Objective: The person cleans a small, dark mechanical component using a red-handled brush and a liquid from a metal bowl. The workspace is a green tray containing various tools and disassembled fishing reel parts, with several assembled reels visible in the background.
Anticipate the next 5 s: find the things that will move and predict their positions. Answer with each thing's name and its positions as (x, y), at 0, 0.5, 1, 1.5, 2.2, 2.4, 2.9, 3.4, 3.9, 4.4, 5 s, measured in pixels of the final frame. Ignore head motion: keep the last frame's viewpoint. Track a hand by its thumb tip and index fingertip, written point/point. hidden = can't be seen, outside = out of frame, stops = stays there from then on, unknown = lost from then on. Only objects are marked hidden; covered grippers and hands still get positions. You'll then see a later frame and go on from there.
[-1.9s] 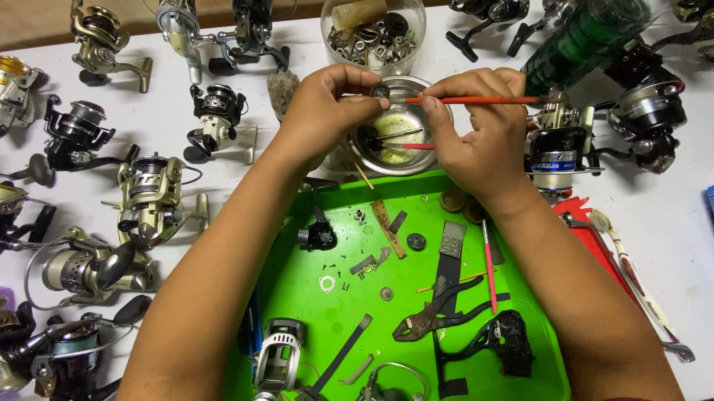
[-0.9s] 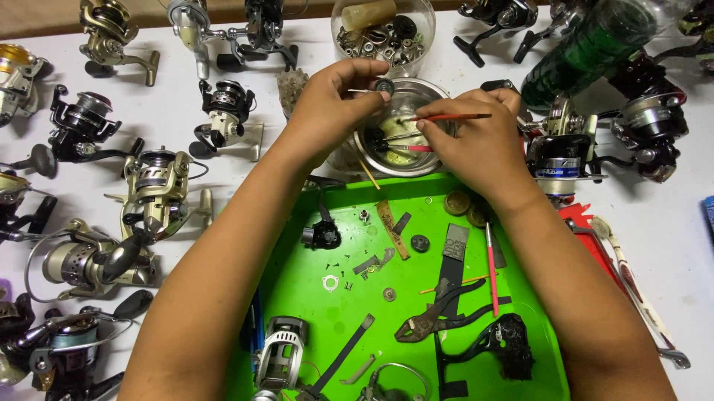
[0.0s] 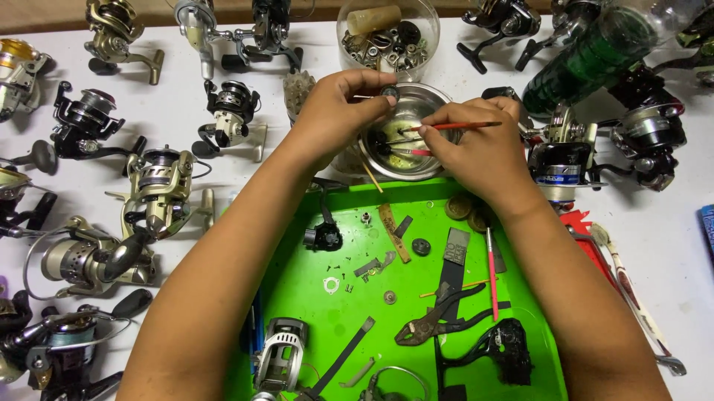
red-handled brush: (452, 126) (487, 114) (481, 115) (488, 112) (484, 117) (486, 116) (487, 119) (485, 119) (483, 118) (487, 120) (478, 120)
right hand: (424, 130)/(427, 131) (452, 102)/(454, 106) (445, 104)/(447, 113) (453, 102)/(456, 112) (447, 104)/(450, 113) (452, 103)/(452, 110) (453, 102)/(455, 111) (450, 103)/(453, 114) (450, 104)/(452, 117) (453, 103)/(455, 116) (445, 109)/(449, 118)

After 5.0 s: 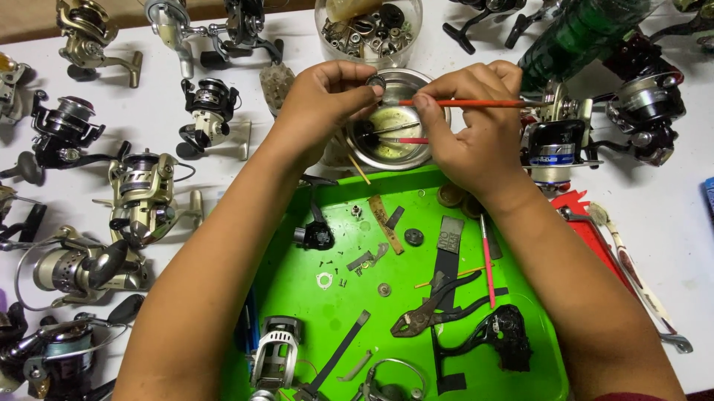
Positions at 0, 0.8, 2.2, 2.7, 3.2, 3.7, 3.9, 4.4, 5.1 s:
red-handled brush: (460, 102) (427, 122) (461, 107) (466, 108) (463, 110) (465, 108) (472, 104) (426, 125) (461, 94)
left hand: (380, 90)/(373, 75) (374, 87)/(375, 66) (382, 91)/(378, 70) (382, 92)/(383, 69) (382, 94)/(381, 73) (378, 88)/(380, 71) (376, 87)/(376, 70) (372, 85)/(375, 63) (371, 82)/(373, 60)
right hand: (424, 94)/(430, 103) (398, 130)/(396, 125) (419, 93)/(422, 96) (428, 93)/(428, 98) (422, 97)/(423, 102) (426, 93)/(427, 98) (436, 90)/(438, 95) (400, 131)/(398, 126) (426, 86)/(435, 89)

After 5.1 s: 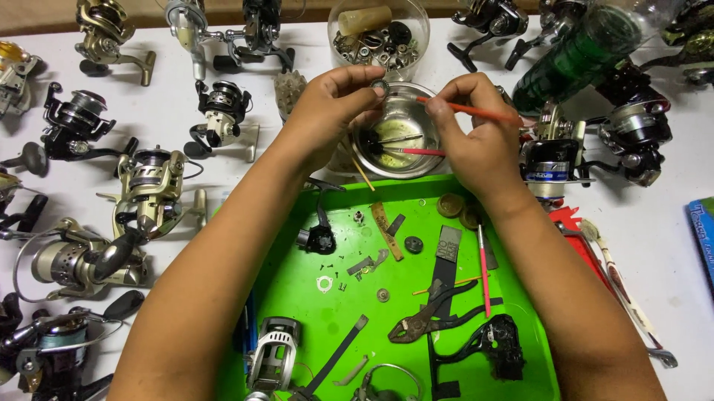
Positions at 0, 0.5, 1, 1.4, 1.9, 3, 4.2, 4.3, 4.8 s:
red-handled brush: (466, 109) (475, 114) (473, 115) (476, 114) (480, 109) (475, 113) (479, 116) stops
small dark round gear: (379, 87) (383, 94) stops
left hand: (381, 93)/(383, 73) (389, 105)/(387, 80) (393, 113)/(389, 89) (396, 110)/(387, 90) (392, 107)/(391, 84) (389, 103)/(385, 86) (390, 100)/(389, 83) (391, 101)/(390, 84) (392, 106)/(392, 84)
right hand: (434, 99)/(443, 103) (428, 103)/(432, 98) (429, 106)/(431, 102) (432, 106)/(432, 106) (439, 101)/(438, 104) (427, 104)/(431, 106) (434, 104)/(437, 112) (430, 106)/(434, 113) (424, 109)/(432, 116)

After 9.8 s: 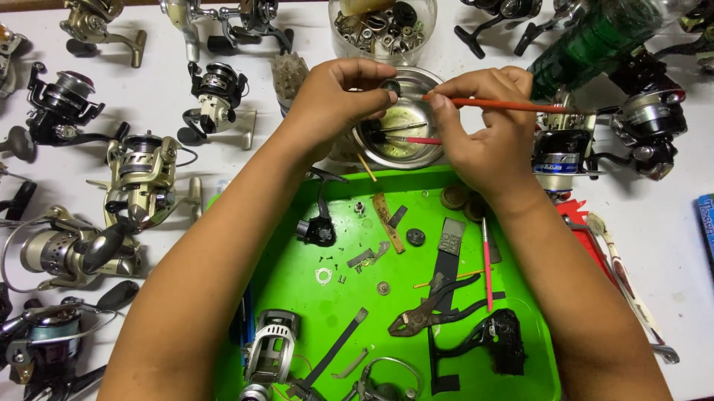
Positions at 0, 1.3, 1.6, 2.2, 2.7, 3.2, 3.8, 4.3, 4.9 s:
red-handled brush: (495, 105) (486, 109) (486, 111) (483, 109) (488, 107) (482, 109) (481, 106) (490, 108) (459, 104)
right hand: (431, 99)/(433, 104) (432, 100)/(435, 109) (430, 100)/(434, 108) (431, 101)/(435, 108) (431, 100)/(435, 106) (429, 102)/(433, 108) (429, 104)/(434, 108) (436, 99)/(435, 106) (419, 111)/(421, 111)

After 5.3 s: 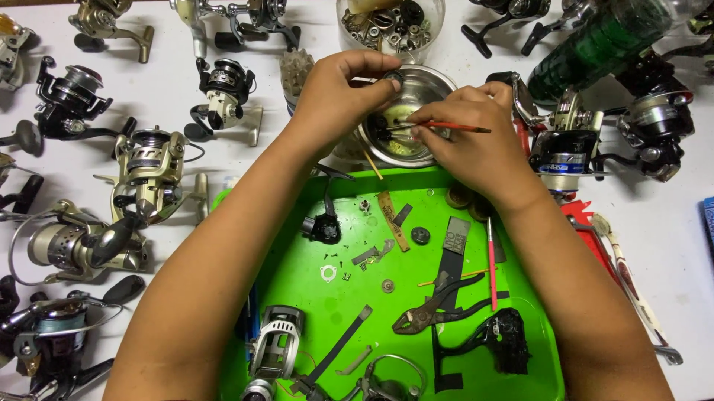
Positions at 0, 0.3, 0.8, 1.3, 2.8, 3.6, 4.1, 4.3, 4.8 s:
red-handled brush: (443, 125) (448, 125) (518, 87) (497, 93) (495, 104) (489, 110) (502, 91) (471, 90) (447, 124)
small dark round gear: (394, 80) (395, 79) (397, 79) (399, 84) (406, 95) (403, 90) (400, 83) (398, 86) (395, 80)
left hand: (398, 85)/(401, 67) (398, 80)/(402, 65) (400, 79)/(404, 65) (405, 86)/(401, 63) (415, 105)/(411, 63) (415, 101)/(412, 68) (408, 93)/(407, 70) (402, 96)/(408, 69) (397, 86)/(406, 70)
right hand: (413, 133)/(410, 123) (416, 130)/(411, 118) (471, 73)/(461, 81) (452, 86)/(444, 91) (442, 93)/(435, 97) (440, 95)/(438, 93) (460, 83)/(458, 93) (431, 103)/(430, 95) (421, 126)/(413, 114)

